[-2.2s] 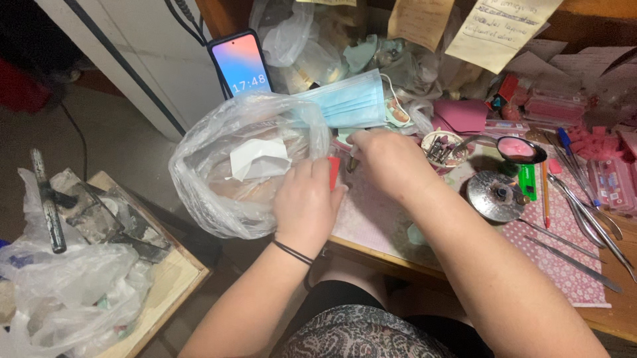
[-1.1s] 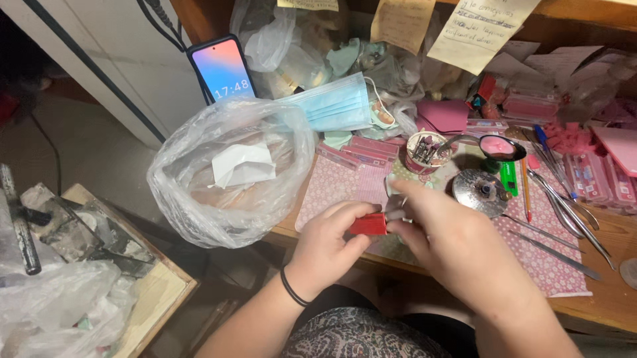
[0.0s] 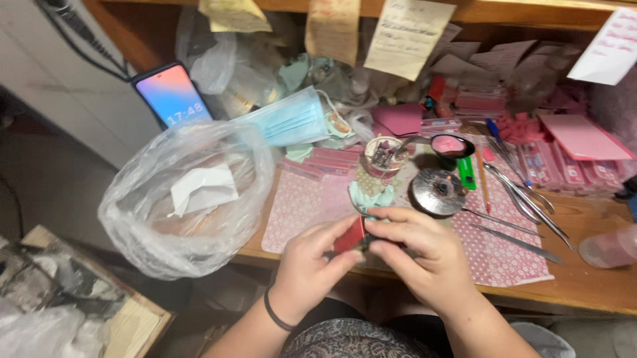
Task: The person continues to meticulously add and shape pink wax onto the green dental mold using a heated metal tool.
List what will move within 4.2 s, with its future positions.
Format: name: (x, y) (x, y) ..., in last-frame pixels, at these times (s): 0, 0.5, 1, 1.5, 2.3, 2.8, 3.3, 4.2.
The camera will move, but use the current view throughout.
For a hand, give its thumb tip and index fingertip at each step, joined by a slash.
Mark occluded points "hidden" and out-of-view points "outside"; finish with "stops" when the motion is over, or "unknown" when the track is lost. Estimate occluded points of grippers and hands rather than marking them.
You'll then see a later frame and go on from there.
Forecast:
small red and black glue box: (353, 236) (373, 237) (529, 129) (434, 80) (421, 78) (432, 70) stops
dark pink wax sheet: (397, 119) (397, 119) (397, 119) (397, 119) (397, 119) (397, 119) (395, 120) (490, 208)
left hand: (362, 256)/(357, 218) (378, 259)/(375, 218) (365, 241)/(362, 206) (338, 197)/(341, 187) (336, 197)/(340, 190) (336, 201)/(339, 190) (332, 195)/(335, 187) (381, 219)/(396, 183)
right hand: (375, 245)/(368, 226) (394, 250)/(386, 229) (548, 149)/(565, 149) (441, 48)/(460, 24) (424, 60)/(430, 49) (436, 112)/(432, 105) (419, 135)/(405, 123) (516, 211)/(541, 191)

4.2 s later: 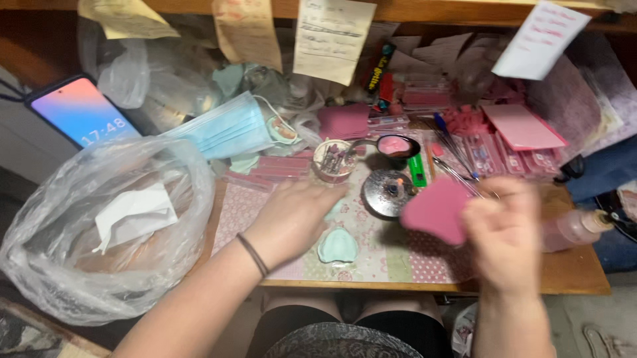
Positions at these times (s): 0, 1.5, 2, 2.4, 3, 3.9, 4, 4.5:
dark pink wax sheet: (439, 210) (424, 181) (387, 197) (392, 195) (403, 202) (419, 187) (402, 195) (387, 203)
green U-shaped dental mold: (333, 210) (272, 203) stops
left hand: (336, 228)/(349, 189) (367, 184)/(351, 184) (365, 190)/(361, 206) (367, 189)/(365, 207) (371, 196)/(372, 190) (361, 170)/(343, 181) (363, 170)/(344, 182) (368, 186)/(363, 206)
right hand: (465, 210)/(486, 188) (445, 183)/(459, 185) (409, 194)/(424, 196) (427, 190)/(424, 200) (423, 203)/(427, 198) (432, 196)/(443, 193) (420, 197)/(432, 195) (408, 204)/(422, 200)

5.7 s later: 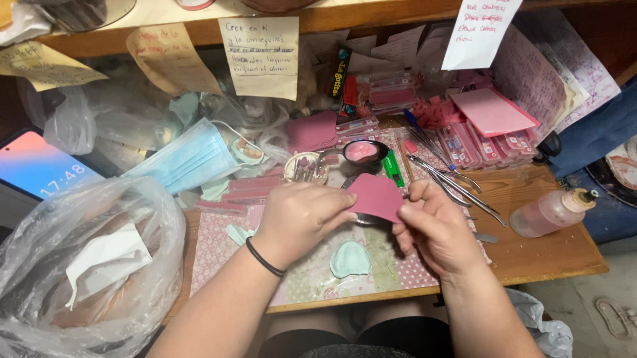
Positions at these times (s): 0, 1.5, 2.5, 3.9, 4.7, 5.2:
dark pink wax sheet: (376, 197) (390, 183) (372, 195) (359, 189) (374, 203) (390, 189)
left hand: (357, 212)/(354, 203) (328, 184)/(312, 182) (331, 184)/(313, 184) (336, 192)/(340, 198) (328, 191)/(326, 177) (326, 187)/(318, 180)
right hand: (405, 208)/(413, 196) (413, 192)/(429, 193) (396, 204)/(413, 202) (414, 189)/(409, 197) (400, 202)/(414, 196) (413, 191)/(429, 187)

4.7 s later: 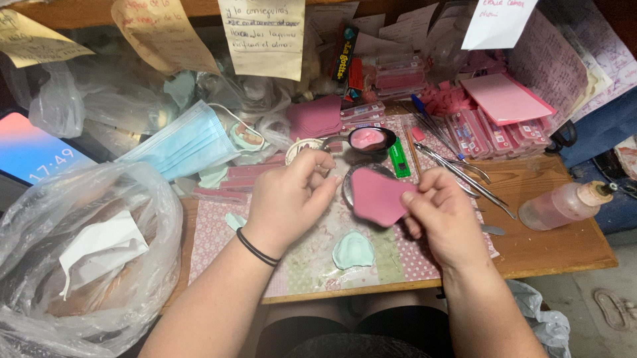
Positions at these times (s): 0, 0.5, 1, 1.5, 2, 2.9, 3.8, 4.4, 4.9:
dark pink wax sheet: (379, 196) (395, 181) (350, 190) (362, 199) (387, 189) (395, 180) (348, 182) (366, 198) (384, 193)
left hand: (332, 183)/(330, 168) (330, 179)/(321, 171) (325, 173)/(328, 185) (335, 179)/(340, 190) (348, 207)/(349, 201) (328, 176)/(317, 176) (327, 178)/(329, 192) (341, 193)/(344, 206) (345, 198)/(347, 191)
right hand: (406, 195)/(420, 189) (420, 183)/(437, 180) (404, 193)/(419, 191) (420, 184)/(418, 193) (417, 197)/(430, 187) (421, 190)/(436, 186) (408, 191)/(420, 192) (417, 185)/(418, 193) (408, 196)/(420, 185)

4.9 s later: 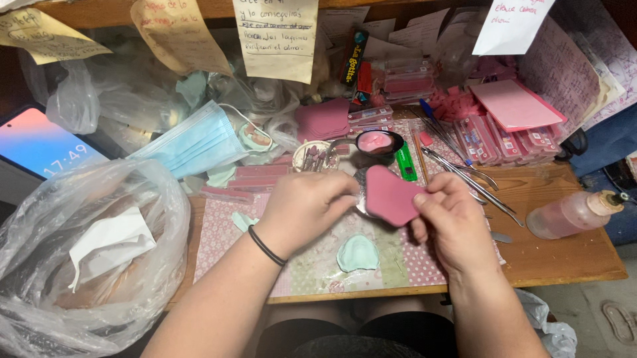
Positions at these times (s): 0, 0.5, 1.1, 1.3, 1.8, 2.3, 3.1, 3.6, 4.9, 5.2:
dark pink wax sheet: (392, 196) (408, 184) (397, 191) (376, 215) (366, 201) (383, 197) (393, 184) (352, 189) (375, 199) (379, 184)
left hand: (353, 199)/(356, 193) (339, 184)/(336, 177) (352, 185)/(346, 197) (356, 192)/(356, 204) (343, 182)/(347, 196) (351, 197)/(357, 194) (339, 185)/(326, 181) (340, 188)/(340, 204) (347, 185)/(345, 164) (349, 187)/(354, 179)
right hand: (417, 199)/(429, 188) (428, 191)/(442, 186) (420, 194)/(436, 190) (397, 212)/(414, 204) (417, 194)/(429, 195) (450, 189)/(424, 193) (423, 195)/(439, 191) (407, 202)/(421, 199) (404, 190)/(419, 183) (411, 189)/(414, 177)

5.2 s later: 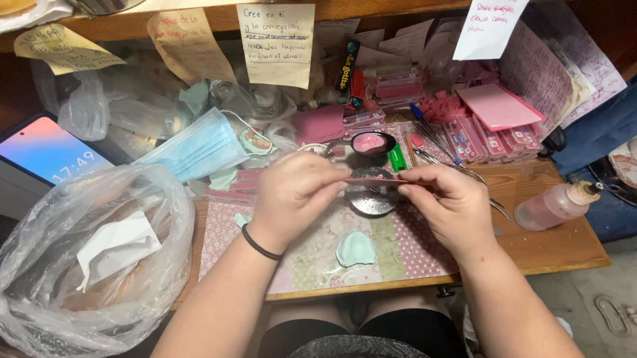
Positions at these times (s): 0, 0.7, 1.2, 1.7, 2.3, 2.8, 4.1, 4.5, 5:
left hand: (344, 185)/(349, 177) (338, 179)/(330, 183) (355, 193)/(354, 193) (342, 187)/(342, 182) (341, 182)/(342, 177) (340, 180)/(344, 160) (346, 183)/(339, 186) (344, 184)/(344, 181) (344, 180)/(349, 177)
right hand: (404, 186)/(406, 174) (399, 183)/(397, 185) (422, 190)/(420, 194) (405, 187)/(405, 193) (395, 190)/(395, 183) (392, 184)/(410, 165) (406, 183)/(408, 189) (399, 195)/(397, 192) (400, 190)/(401, 180)

